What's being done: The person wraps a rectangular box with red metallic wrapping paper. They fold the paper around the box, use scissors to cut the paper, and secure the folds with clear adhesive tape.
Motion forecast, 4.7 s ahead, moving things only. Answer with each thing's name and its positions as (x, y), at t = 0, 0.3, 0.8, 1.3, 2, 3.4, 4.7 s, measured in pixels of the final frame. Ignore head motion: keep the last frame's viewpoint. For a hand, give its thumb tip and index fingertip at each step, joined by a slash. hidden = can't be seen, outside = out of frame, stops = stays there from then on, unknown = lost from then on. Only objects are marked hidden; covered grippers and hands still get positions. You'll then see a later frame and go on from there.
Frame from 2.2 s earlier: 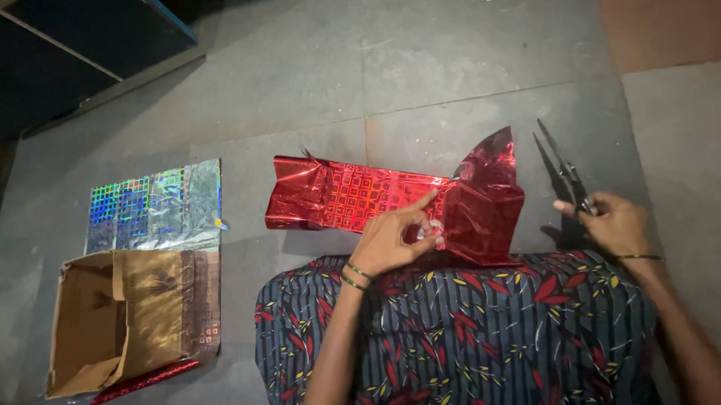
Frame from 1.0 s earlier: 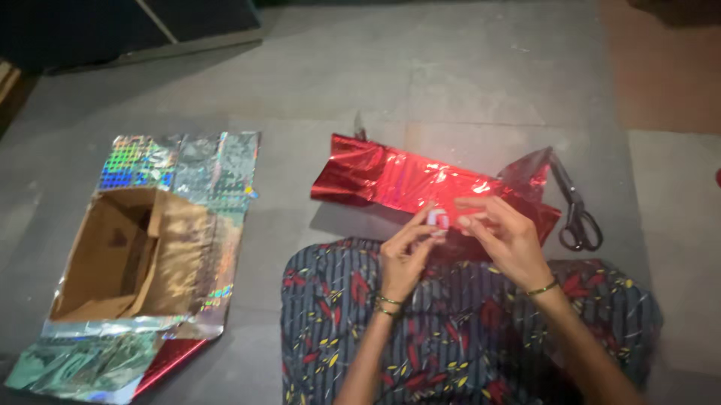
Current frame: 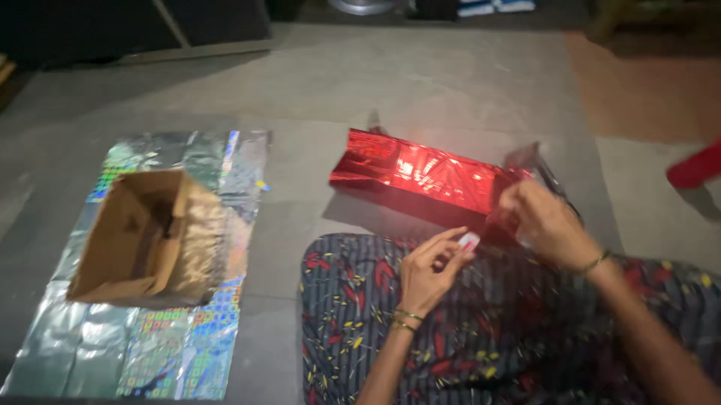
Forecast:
box wrapped in red metallic paper: (439, 182) (439, 182) (439, 182) (439, 182) (439, 182) (425, 165) (449, 172)
small roll of clear tape: (469, 241) (559, 235) (581, 253) (583, 249) (590, 246) stops
left hand: (465, 251)/(462, 250) (561, 250)/(548, 239) (581, 265)/(569, 263) (584, 259)/(579, 264) (586, 263)/(586, 253) (418, 211)/(416, 209) (429, 168)/(413, 143)
right hand: (513, 211)/(511, 205) (602, 168)/(605, 174) (606, 217)/(605, 214) (601, 204)/(609, 202) (620, 200)/(645, 191) (433, 179)/(429, 155) (463, 163)/(482, 136)

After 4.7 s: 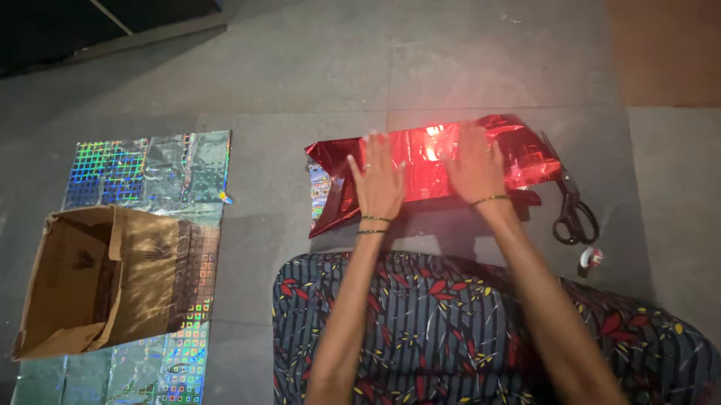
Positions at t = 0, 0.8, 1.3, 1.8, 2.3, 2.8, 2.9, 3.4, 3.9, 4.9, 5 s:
box wrapped in red metallic paper: (428, 166) (425, 151) (431, 186) (425, 189) (430, 188) (429, 194) (429, 195) (436, 186) (453, 136) (467, 140) (464, 140)
left hand: (403, 165)/(383, 135) (368, 218)/(360, 192) (346, 233)/(338, 217) (406, 186)/(386, 157) (342, 196)/(322, 178) (358, 164)/(349, 152) (363, 142)/(361, 141) (377, 135)/(371, 156) (380, 173)/(386, 163) (391, 181)/(385, 157) (402, 182)/(392, 154)
right hand: (444, 155)/(467, 121) (477, 194)/(489, 176) (517, 228)/(520, 206) (423, 192)/(444, 157) (503, 169)/(518, 148) (488, 139)/(499, 144) (490, 138)/(506, 149) (486, 137)/(504, 161) (523, 137)/(522, 130) (548, 185)/(572, 162) (558, 182)/(598, 152)

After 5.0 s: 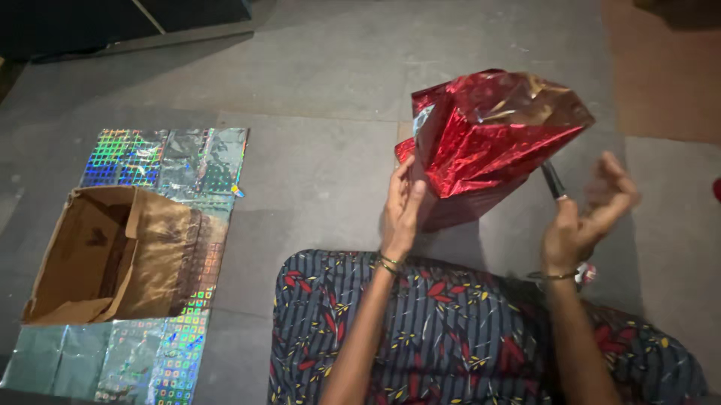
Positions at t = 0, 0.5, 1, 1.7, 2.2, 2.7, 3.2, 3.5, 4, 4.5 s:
box wrapped in red metallic paper: (479, 152) (464, 170) (479, 168) (468, 165) (466, 164) (471, 169) (470, 169) (454, 170) (462, 163) (467, 147)
left hand: (420, 184)/(411, 159) (421, 163)/(381, 130) (449, 131)/(483, 117) (423, 134)/(421, 124) (437, 147)/(448, 128) (449, 152)/(444, 143) (440, 168)/(436, 157) (435, 161)/(430, 153) (389, 186)/(367, 152) (433, 177)/(409, 149)
right hand: (563, 197)/(602, 168) (513, 212)/(527, 173) (512, 214)/(518, 186) (514, 203)/(525, 186) (492, 126)/(522, 78) (474, 118)/(480, 104) (494, 110)/(506, 74) (469, 152)/(476, 131) (577, 202)/(600, 185) (487, 197)/(514, 171)

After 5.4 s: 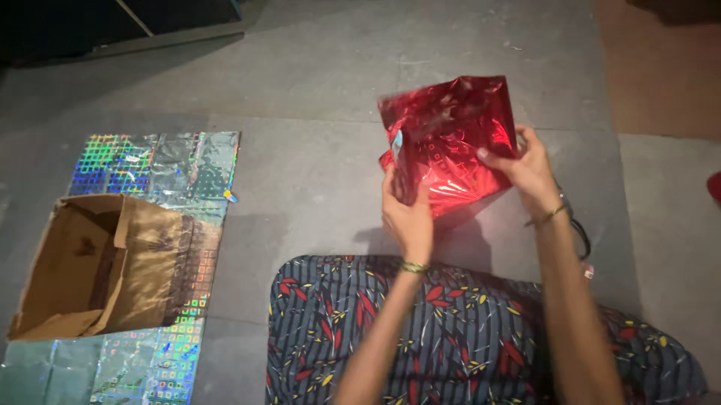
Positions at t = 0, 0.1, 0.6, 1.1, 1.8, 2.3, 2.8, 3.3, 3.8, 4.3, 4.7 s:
box wrapped in red metallic paper: (451, 152) (449, 151) (452, 145) (453, 158) (449, 163) (469, 158) (466, 163) stops
small roll of clear tape: (587, 271) (587, 271) (587, 271) (587, 271) (587, 271) (587, 271) (587, 271) (592, 274) (603, 262) (574, 261) (523, 258)
left hand: (425, 184)/(392, 168) (425, 190)/(386, 175) (443, 218)/(454, 202) (440, 175)/(435, 161) (443, 176)/(434, 165) (454, 206)/(467, 173) (523, 258)/(524, 248) (604, 295)/(577, 284) (612, 272)/(589, 269) (569, 266)/(561, 262) (515, 267)/(510, 262)
right hand: (481, 152)/(500, 127) (480, 149)/(494, 125) (479, 148)/(490, 119) (509, 122)/(534, 96) (465, 151)/(466, 135) (615, 142)/(607, 133) (618, 226)/(621, 223) (604, 241)/(609, 253) (596, 239)/(598, 247) (597, 216)/(595, 220) (569, 206)/(567, 204)

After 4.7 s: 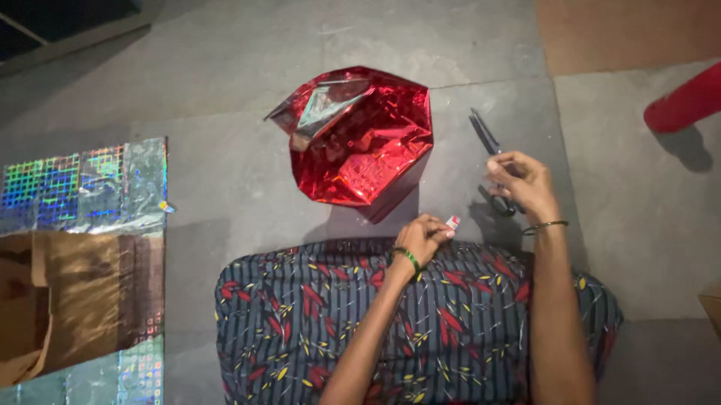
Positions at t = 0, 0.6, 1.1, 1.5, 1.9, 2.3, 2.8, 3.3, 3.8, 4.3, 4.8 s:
black scissors: (493, 153) (493, 153) (493, 153) (493, 153) (493, 153) (493, 153) (493, 153) (493, 153) (500, 164) (501, 173) (544, 252)
small roll of clear tape: (453, 224) (442, 214) (435, 210) (448, 213) (448, 222) (444, 214) (450, 220) (445, 240) (444, 210) (429, 235) (405, 267)
left hand: (452, 233)/(449, 229) (446, 224)/(419, 205) (462, 212)/(449, 181) (464, 222)/(458, 188) (463, 228)/(458, 212) (460, 222)/(451, 204) (457, 227)/(440, 174) (451, 202)/(452, 190) (453, 209)/(451, 191) (443, 210)/(442, 186) (443, 229)/(446, 192)
right hand: (493, 165)/(492, 163) (459, 185)/(457, 178) (464, 185)/(461, 178) (475, 180)/(473, 174) (474, 188)/(470, 183) (472, 192)/(469, 187) (466, 198)/(464, 191) (455, 207)/(453, 202) (487, 185)/(504, 176) (501, 191)/(513, 188) (562, 290)/(590, 262)

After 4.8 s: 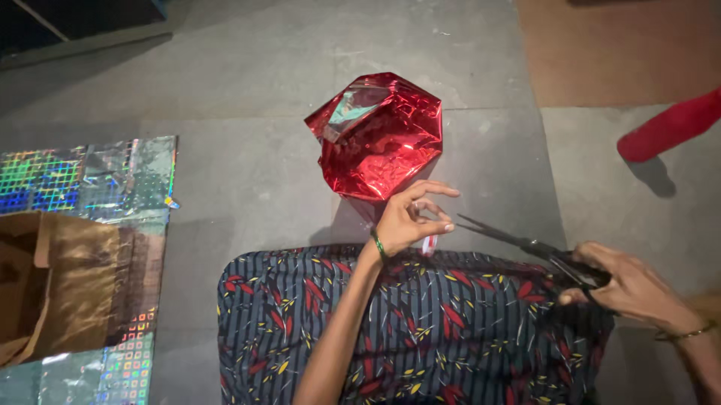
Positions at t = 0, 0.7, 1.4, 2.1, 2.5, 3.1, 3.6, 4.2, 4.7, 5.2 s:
black scissors: (543, 252) (520, 252) (525, 195) (496, 174) stops
small roll of clear tape: (429, 244) (430, 251) (423, 246) (428, 260) (427, 258) (381, 266) (384, 263) hidden hidden hidden
left hand: (450, 230)/(454, 195) (451, 241)/(459, 206) (439, 239)/(433, 181) (430, 247)/(412, 178) (427, 247)/(408, 179) (393, 227)/(376, 182) (414, 219)/(401, 173) (404, 228)/(393, 172) stops
right hand: (557, 295)/(582, 270) (542, 294)/(557, 258) (513, 217)/(544, 223) (463, 190)/(459, 184) (423, 190)/(412, 184) (461, 180)/(444, 172) (429, 208)/(415, 189) (419, 217)/(407, 194) (408, 197)/(407, 197) (410, 196)/(407, 196)

